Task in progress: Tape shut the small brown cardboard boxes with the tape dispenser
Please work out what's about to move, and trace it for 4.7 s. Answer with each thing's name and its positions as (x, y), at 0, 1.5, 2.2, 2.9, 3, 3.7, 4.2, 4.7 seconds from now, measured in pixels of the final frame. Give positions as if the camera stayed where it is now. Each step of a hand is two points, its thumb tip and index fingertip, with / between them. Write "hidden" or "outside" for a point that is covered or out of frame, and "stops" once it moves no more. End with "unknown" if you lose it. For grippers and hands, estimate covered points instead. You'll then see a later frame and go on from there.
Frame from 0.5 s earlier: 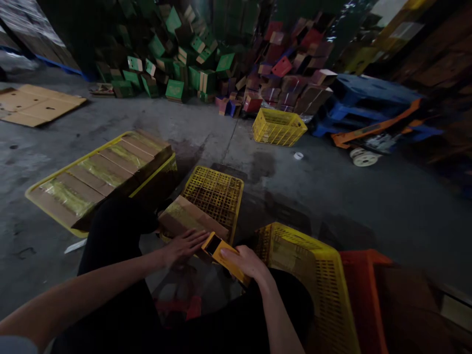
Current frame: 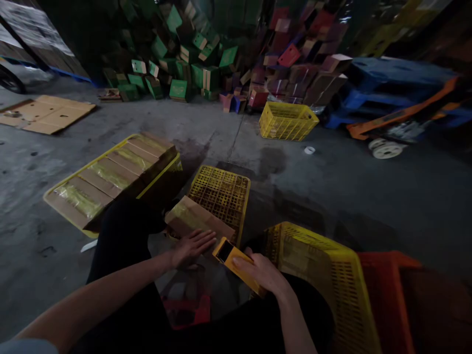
left hand: (205, 269)/(216, 239) (206, 272)/(219, 239) (208, 274)/(222, 242) (208, 270)/(223, 244) (206, 269)/(223, 245) (211, 271)/(222, 241) (213, 274)/(221, 239) (178, 201)/(175, 200)

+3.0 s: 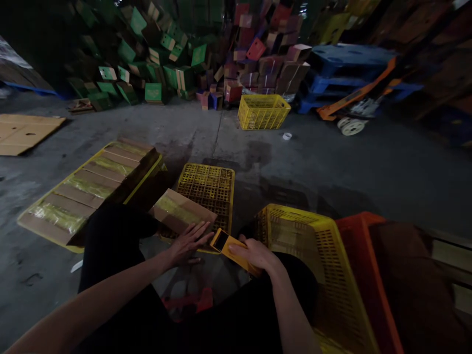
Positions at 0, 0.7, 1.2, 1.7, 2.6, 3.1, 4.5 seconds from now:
yellow tape dispenser: (233, 251) (229, 248) hidden hidden hidden (184, 235) (207, 245)
small brown cardboard box: (184, 216) (183, 216) (182, 217) (187, 218) (187, 236) (166, 232) (177, 227)
left hand: (201, 258)/(213, 232) (204, 258)/(211, 228) (207, 260)/(210, 227) (166, 199)/(163, 200) (164, 212)/(178, 201) (163, 242)/(167, 209) (164, 251)/(174, 227)

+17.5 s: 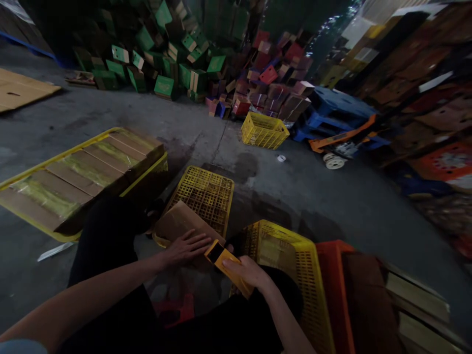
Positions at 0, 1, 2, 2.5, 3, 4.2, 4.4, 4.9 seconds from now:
yellow tape dispenser: (228, 267) (222, 256) (229, 264) (224, 261) (219, 259) (220, 210) stops
small brown cardboard box: (188, 234) (179, 221) (179, 220) (180, 219) (181, 223) (184, 224) (189, 229) (196, 231)
left hand: (197, 263)/(212, 247) (187, 259)/(202, 231) (192, 265)/(208, 239) (195, 269)/(207, 239) (194, 267)/(209, 240) (165, 203)/(158, 195) (170, 211)/(164, 204) (176, 213)/(172, 209)
right hand: (224, 262)/(232, 273) (220, 252)/(224, 262) (225, 258)/(233, 267) unknown

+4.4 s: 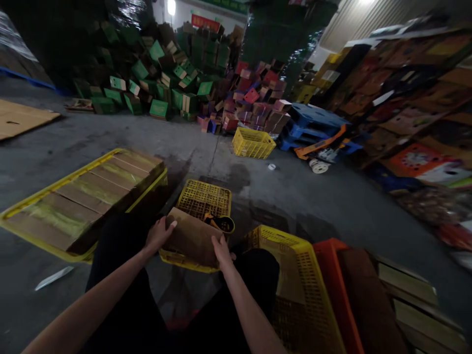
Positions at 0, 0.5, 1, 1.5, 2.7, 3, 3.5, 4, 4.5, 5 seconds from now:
left hand: (174, 222)/(167, 217) (179, 224)/(174, 221) (177, 224)/(175, 222) (173, 237)/(172, 224) (183, 237)/(182, 222) (184, 237)/(183, 222) (189, 244)/(194, 230) (185, 241)/(185, 225) (191, 260)/(199, 246) (189, 253)/(191, 237)

